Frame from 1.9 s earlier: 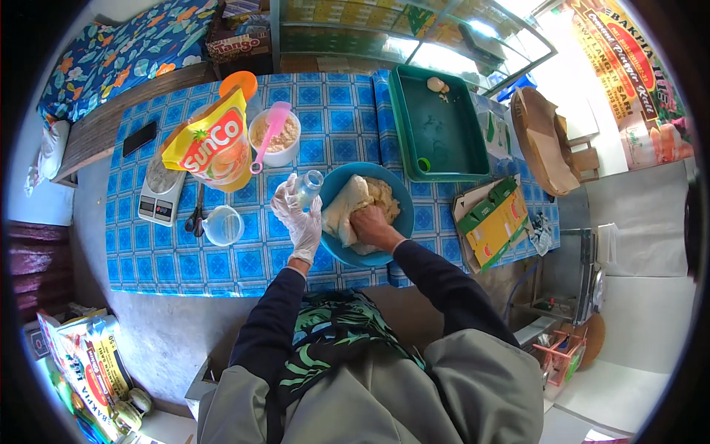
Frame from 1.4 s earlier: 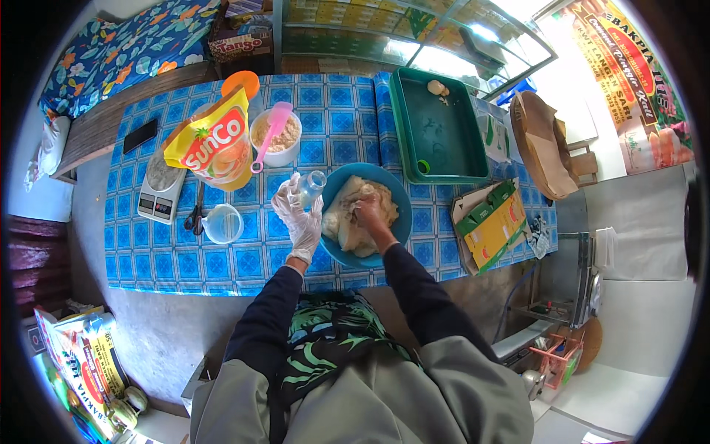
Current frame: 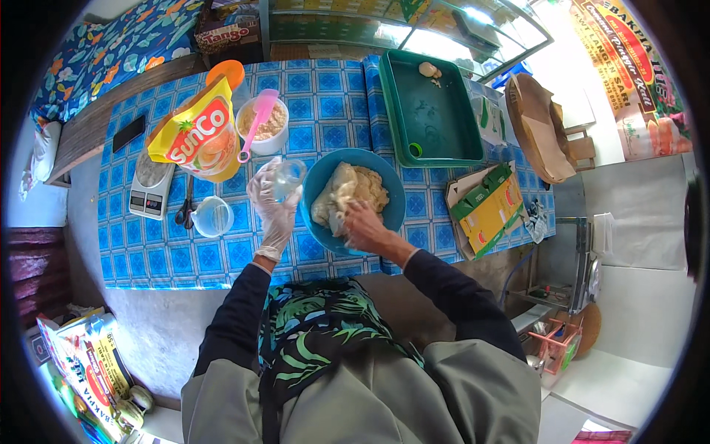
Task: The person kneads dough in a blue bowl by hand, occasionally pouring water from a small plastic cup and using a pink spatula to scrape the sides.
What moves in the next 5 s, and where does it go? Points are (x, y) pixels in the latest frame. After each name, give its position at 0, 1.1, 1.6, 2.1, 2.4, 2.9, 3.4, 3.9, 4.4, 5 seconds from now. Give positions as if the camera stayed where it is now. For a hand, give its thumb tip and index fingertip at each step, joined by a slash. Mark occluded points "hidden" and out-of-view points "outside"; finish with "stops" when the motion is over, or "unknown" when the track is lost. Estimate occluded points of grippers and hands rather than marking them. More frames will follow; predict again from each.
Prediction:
small clear plastic bottle: (286, 179) (266, 188) stops
lump of pale dough: (349, 198) (349, 199) (348, 196) (349, 201) (339, 198) (342, 199) (333, 206) (345, 201) (348, 200) (354, 206)
left hand: (299, 189)/(284, 169) (277, 222)/(261, 209) (305, 201)/(307, 192) (305, 206)/(301, 197) (297, 207)/(294, 198) (287, 195)/(287, 186) (298, 205)/(296, 199) (302, 201)/(302, 192) (302, 193)/(304, 183) (299, 195)/(300, 185)
right hand: (344, 230)/(336, 213) (352, 229)/(351, 221) (339, 220)/(340, 216) (359, 214)/(359, 199) (321, 206)/(324, 202) (325, 198)/(329, 192) (332, 183)/(339, 180) (333, 218)/(332, 212) (340, 191)/(350, 187) (363, 226)/(362, 220)

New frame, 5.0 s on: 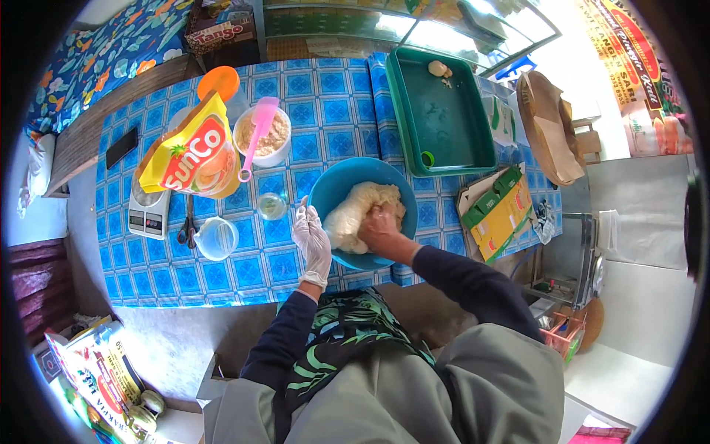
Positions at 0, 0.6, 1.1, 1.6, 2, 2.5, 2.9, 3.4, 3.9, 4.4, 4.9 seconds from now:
lump of pale dough: (363, 215) (361, 212) (374, 213) (360, 212) (360, 212) (368, 218) (357, 205) (361, 204) (362, 201) (355, 206) (363, 203)
right hand: (372, 236)/(371, 229) (346, 220)/(349, 205) (372, 221)/(369, 209) (377, 233)/(370, 219) (341, 213)/(340, 195) (378, 221)/(372, 207) (363, 224)/(358, 216) (355, 231)/(344, 219) (345, 204)/(343, 196) (376, 215)/(373, 209) (345, 228)/(338, 218)

